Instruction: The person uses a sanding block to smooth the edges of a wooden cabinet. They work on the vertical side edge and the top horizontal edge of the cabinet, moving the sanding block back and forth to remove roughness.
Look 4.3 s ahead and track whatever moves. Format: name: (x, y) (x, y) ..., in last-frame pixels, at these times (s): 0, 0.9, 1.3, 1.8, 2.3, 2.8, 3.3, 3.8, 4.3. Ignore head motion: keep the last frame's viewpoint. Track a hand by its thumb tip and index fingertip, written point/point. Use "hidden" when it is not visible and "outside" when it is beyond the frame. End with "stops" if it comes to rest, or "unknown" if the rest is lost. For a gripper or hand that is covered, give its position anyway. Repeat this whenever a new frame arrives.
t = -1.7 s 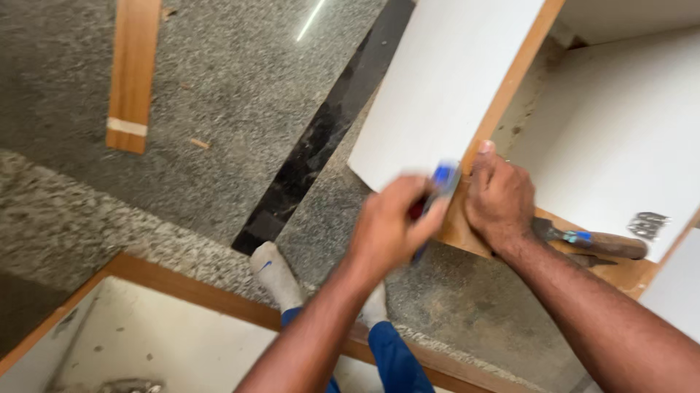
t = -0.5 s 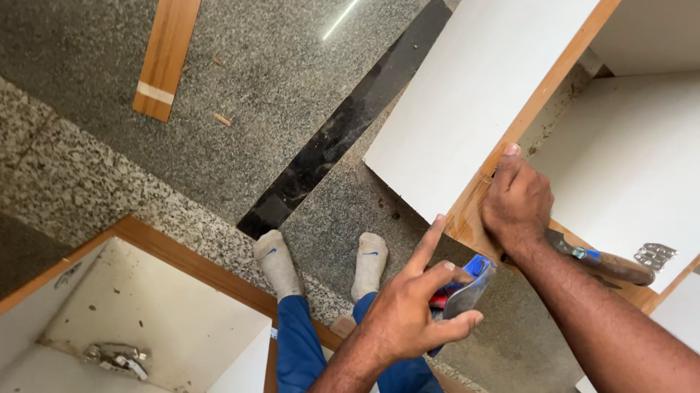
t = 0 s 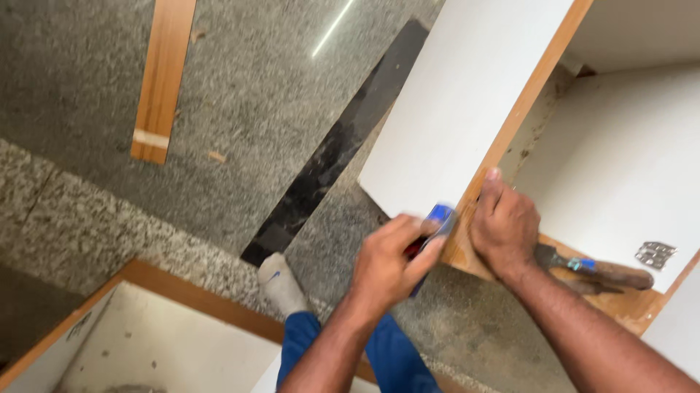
small blue and red hand plane: (429, 243) (447, 210) (453, 201) (454, 204) (443, 210) (441, 221) (431, 221) (431, 144) (373, 262)
left hand: (447, 230)/(439, 217) (463, 197)/(453, 196) (477, 178)/(464, 175) (474, 187)/(464, 181) (466, 194)/(459, 189) (467, 199)/(458, 193) (458, 205)/(451, 194) (437, 130)/(435, 124) (377, 245)/(375, 238)
right hand: (490, 168)/(485, 205) (491, 179)/(484, 206) (490, 173)/(479, 197) (488, 174)/(480, 202) (486, 178)/(479, 204) (486, 178)/(480, 203) (480, 177)/(473, 198) (484, 170)/(480, 196) (453, 222)/(461, 184)

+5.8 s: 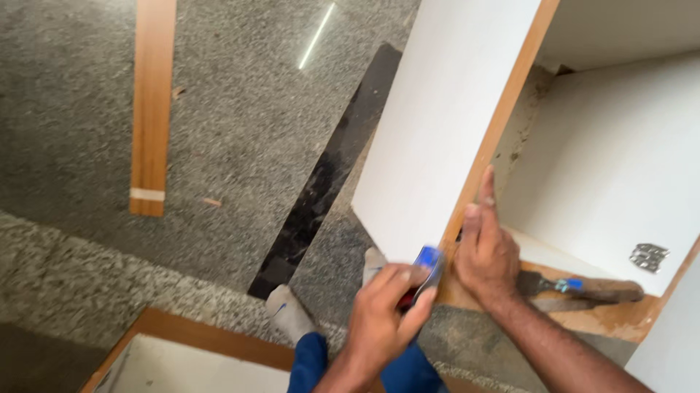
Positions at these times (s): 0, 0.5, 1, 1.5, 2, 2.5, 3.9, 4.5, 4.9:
small blue and red hand plane: (420, 282) (435, 245) (467, 160) (464, 166) (475, 135) (482, 103) (463, 172) (350, 298) (388, 316)
left hand: (438, 270)/(432, 256) (446, 235)/(437, 226) (486, 142)/(473, 138) (475, 157)/(460, 158) (489, 124)/(472, 127) (488, 114)/(480, 109) (466, 193)/(455, 184) (355, 286)/(353, 277) (393, 326)/(391, 304)
right hand: (470, 210)/(493, 171) (506, 149)/(498, 125) (521, 101)/(463, 106) (521, 100)/(465, 107) (521, 98)/(467, 115) (519, 99)/(464, 102) (521, 102)/(473, 103) (437, 276)/(425, 237) (429, 310)/(427, 265)

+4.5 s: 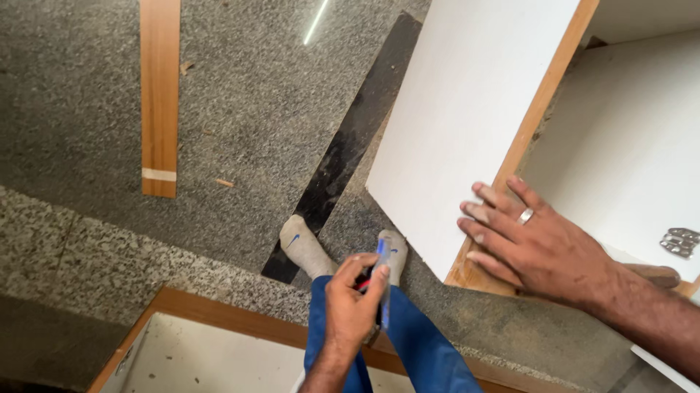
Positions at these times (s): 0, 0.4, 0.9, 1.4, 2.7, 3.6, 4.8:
small blue and red hand plane: (378, 281) (421, 301) (431, 291) (455, 240) (416, 320) (438, 245) (447, 243)
left hand: (384, 269)/(381, 259) (426, 311)/(423, 288) (455, 282)/(448, 262) (462, 257)/(454, 242) (383, 298)/(416, 295) (441, 238)/(429, 215) (449, 233)/(431, 222)
right hand: (472, 260)/(459, 220) (462, 295)/(461, 249) (463, 276)/(492, 223) (464, 277)/(488, 241) (412, 338)/(413, 294) (568, 117)/(507, 94) (546, 121)/(492, 104)

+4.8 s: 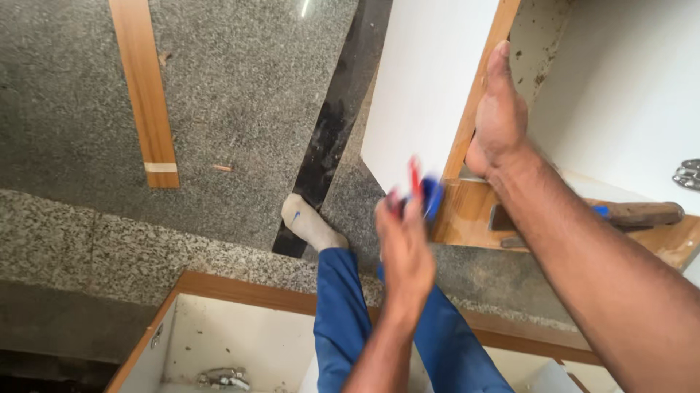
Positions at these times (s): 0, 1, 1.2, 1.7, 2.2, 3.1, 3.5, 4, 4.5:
small blue and red hand plane: (418, 202) (334, 252) (334, 253) (361, 248) (441, 138) (383, 226) (360, 217) (421, 254) (378, 218)
left hand: (415, 192)/(403, 183) (333, 254)/(339, 248) (352, 259)/(342, 252) (379, 262)/(356, 241) (435, 142)/(422, 142) (377, 234)/(379, 226) (384, 231)/(367, 218) (409, 295)/(425, 243) (360, 211)/(370, 190)
right hand: (502, 59)/(456, 50) (440, 254)/(420, 212) (436, 269)/(416, 228) (421, 225)/(467, 152) (433, 253)/(471, 141) (434, 257)/(443, 165) (466, 171)/(439, 139) (423, 226)/(406, 202) (413, 192)/(477, 110)

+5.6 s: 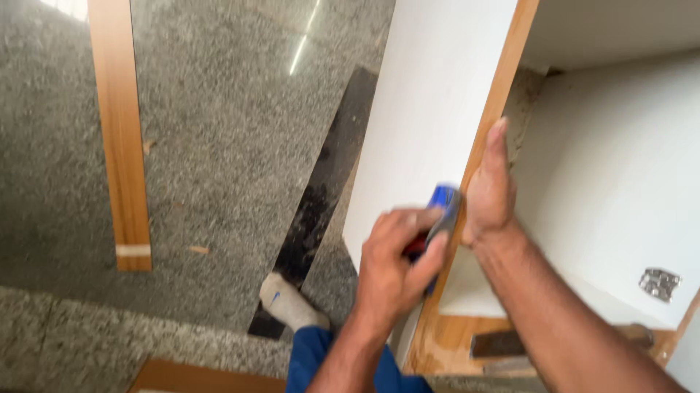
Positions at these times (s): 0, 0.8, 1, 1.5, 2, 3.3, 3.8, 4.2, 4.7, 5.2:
small blue and red hand plane: (433, 231) (477, 95) (435, 232) (434, 244) (452, 177) (414, 294) (418, 275) (472, 84) (333, 300) (306, 341)
left hand: (442, 249)/(437, 223) (475, 111)/(466, 103) (461, 195)/(452, 184) (450, 219)/(443, 208) (469, 174)/(456, 170) (436, 283)/(426, 261) (436, 264)/(428, 243) (478, 86)/(469, 73) (334, 283)/(331, 272) (305, 328)/(303, 312)
right hand: (506, 134)/(449, 123) (528, 72)/(462, 77) (524, 78)/(461, 81) (526, 74)/(464, 78) (529, 70)/(468, 71) (527, 76)/(475, 70) (519, 81)/(471, 75) (522, 84)/(477, 81) (480, 84)/(525, 33) outside/(342, 359)

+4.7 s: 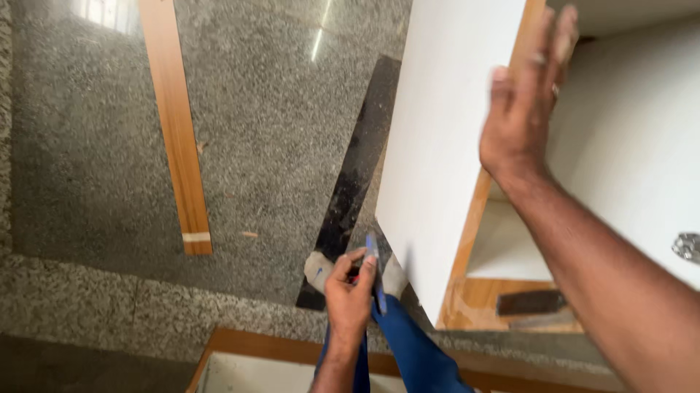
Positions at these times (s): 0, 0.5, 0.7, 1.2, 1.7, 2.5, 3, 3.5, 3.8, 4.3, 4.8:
small blue and red hand plane: (371, 272) (351, 306) (364, 312) (429, 290) (467, 197) (493, 122) (511, 30) outside (472, 165) (494, 88) outside
left hand: (371, 258)/(368, 249) (349, 295)/(346, 283) (364, 303)/(360, 291) (435, 279)/(429, 267) (470, 194)/(466, 172) (513, 87)/(505, 75) (525, 11)/(515, 9) outside (475, 151)/(469, 140) (505, 74)/(495, 66) outside
right hand: (494, 79)/(535, 28) (391, 366)/(381, 320) (443, 323)/(429, 280) (511, 165)/(477, 139) outside outside outside outside outside outside outside

